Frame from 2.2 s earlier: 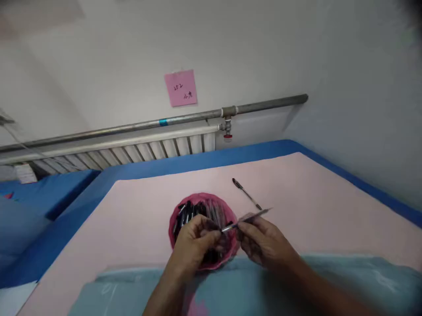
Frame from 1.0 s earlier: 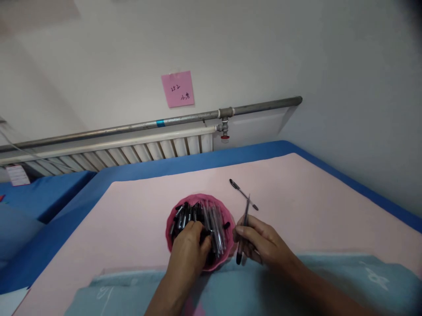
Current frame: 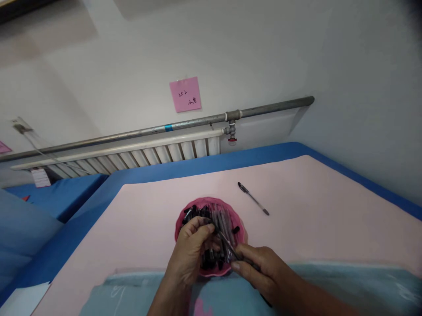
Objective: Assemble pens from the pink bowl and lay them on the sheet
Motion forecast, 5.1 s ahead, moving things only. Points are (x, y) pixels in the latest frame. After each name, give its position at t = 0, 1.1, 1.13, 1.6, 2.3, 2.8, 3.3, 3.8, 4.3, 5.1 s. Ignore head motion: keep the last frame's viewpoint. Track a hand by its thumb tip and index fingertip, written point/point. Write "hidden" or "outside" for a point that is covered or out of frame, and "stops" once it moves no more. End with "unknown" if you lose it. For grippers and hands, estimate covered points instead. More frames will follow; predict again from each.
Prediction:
clear pen with black grip: (237, 255) (252, 240) (253, 239) (253, 236) (251, 237) (251, 237) (249, 237) stops
left hand: (216, 224)/(212, 226) (206, 219)/(205, 227) (204, 219)/(202, 227) (187, 217)/(188, 223) (186, 218)/(188, 221) (168, 218)/(174, 214) (177, 237)/(186, 234) (184, 242)/(193, 244) (187, 243)/(193, 245) (188, 245)/(191, 255)
right hand: (232, 262)/(247, 274) (241, 232)/(249, 249) (241, 231)/(250, 247) (242, 227)/(254, 242) (241, 229)/(252, 243) (241, 229)/(252, 243) (239, 230)/(251, 244) (238, 232)/(248, 245) stops

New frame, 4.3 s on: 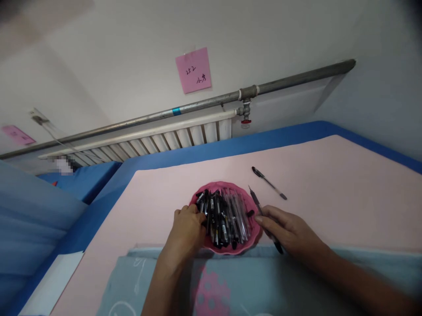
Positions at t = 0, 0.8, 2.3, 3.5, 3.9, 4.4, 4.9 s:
clear pen with black grip: (266, 221) (265, 221) (250, 253) (251, 244) (251, 247) (248, 237) (246, 234)
left hand: (200, 225)/(206, 226) (202, 226)/(205, 235) (219, 215)/(218, 207) (231, 220)/(228, 214) (234, 219)/(229, 212) (226, 207)/(218, 200) (223, 204)/(216, 198)
right hand: (256, 216)/(266, 228) (255, 217)/(266, 230) (244, 261)/(258, 269) (244, 252)/(258, 263) (245, 250)/(264, 264) (248, 249)/(253, 245) (248, 246)/(244, 236)

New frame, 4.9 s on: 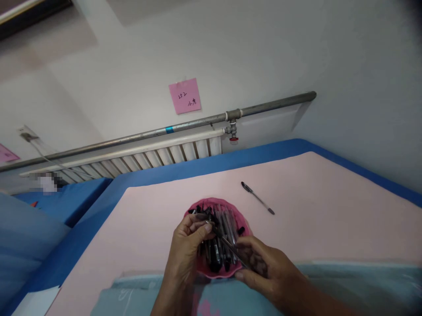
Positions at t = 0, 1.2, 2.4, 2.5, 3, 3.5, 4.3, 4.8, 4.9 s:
clear pen with black grip: (236, 253) (239, 250) (240, 245) (243, 232) (244, 232) (237, 239) (231, 242) (258, 199) (267, 187)
clear and black pen cap: hidden hidden hidden hidden hidden (203, 227) (205, 227) (245, 188) (257, 178)
left hand: (212, 223)/(207, 216) (212, 223)/(207, 216) (212, 223)/(209, 215) (214, 226)/(215, 221) (219, 253)/(217, 240) (200, 219)/(195, 220) (201, 219)/(196, 221) (193, 214)/(194, 215) (191, 214)/(190, 215)
right hand: (238, 267)/(234, 256) (242, 252)/(240, 260) (242, 248)/(244, 256) (246, 235)/(246, 243) (246, 234)/(247, 241) (242, 245)/(242, 252) (241, 250)/(240, 258) (267, 205)/(263, 208) (276, 193)/(272, 197)

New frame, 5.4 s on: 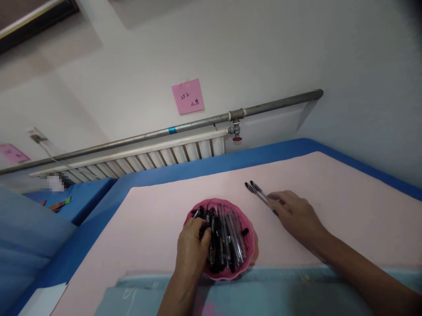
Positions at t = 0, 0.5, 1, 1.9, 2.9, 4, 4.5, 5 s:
clear pen barrel: hidden hidden hidden (235, 235) (238, 220) (242, 252) (245, 240) (245, 241)
left hand: (205, 228)/(209, 227) (203, 222)/(205, 221) (206, 222)/(207, 222) (210, 220)/(210, 225) (197, 212)/(195, 216) (190, 210)/(188, 213) (191, 213)/(194, 215) (205, 230)/(209, 229)
right hand: (271, 198)/(267, 199) (247, 226)/(242, 225) (233, 235)/(234, 230) (236, 236)/(233, 236) (242, 223)/(236, 224) (239, 253)/(233, 253) (241, 243)/(238, 244) (241, 240)/(239, 240)

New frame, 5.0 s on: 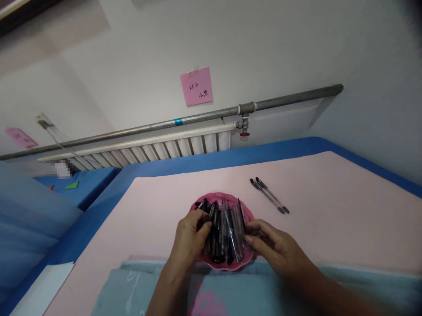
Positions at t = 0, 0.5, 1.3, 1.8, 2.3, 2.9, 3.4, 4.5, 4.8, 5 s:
clear pen barrel: (249, 235) (249, 235) (248, 242) (267, 221) (268, 224) (276, 228) (274, 227) (272, 222) (270, 222) (268, 221)
left hand: (209, 222)/(213, 221) (213, 224)/(220, 215) (206, 205)/(212, 214) (232, 233)/(229, 226) (244, 245)/(233, 242) (242, 233)/(233, 247) (241, 229)/(239, 248) (238, 225)/(246, 246) (242, 231)/(240, 244) (250, 239)/(245, 249)
right hand: (246, 234)/(243, 234) (246, 236)/(243, 235) (243, 248)/(237, 245) (257, 226)/(256, 225) (259, 229)/(258, 228) (260, 233)/(260, 228) (260, 233)/(258, 228) (258, 226)/(258, 228) stops

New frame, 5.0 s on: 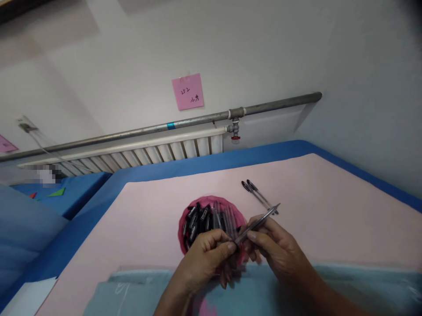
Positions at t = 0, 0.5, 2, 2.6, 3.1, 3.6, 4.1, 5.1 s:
clear pen barrel: (256, 224) (250, 225) (244, 228) (243, 229) (245, 226) (243, 225) (245, 249) (238, 258)
left hand: (239, 242)/(235, 253) (188, 213)/(189, 216) unknown
right hand: (246, 229)/(247, 230) (246, 223)/(243, 226) (240, 229)/(238, 229) (240, 230)/(239, 232) (240, 226)/(241, 230) (239, 225)/(239, 228) (238, 243)/(236, 245) (237, 262)/(233, 268)

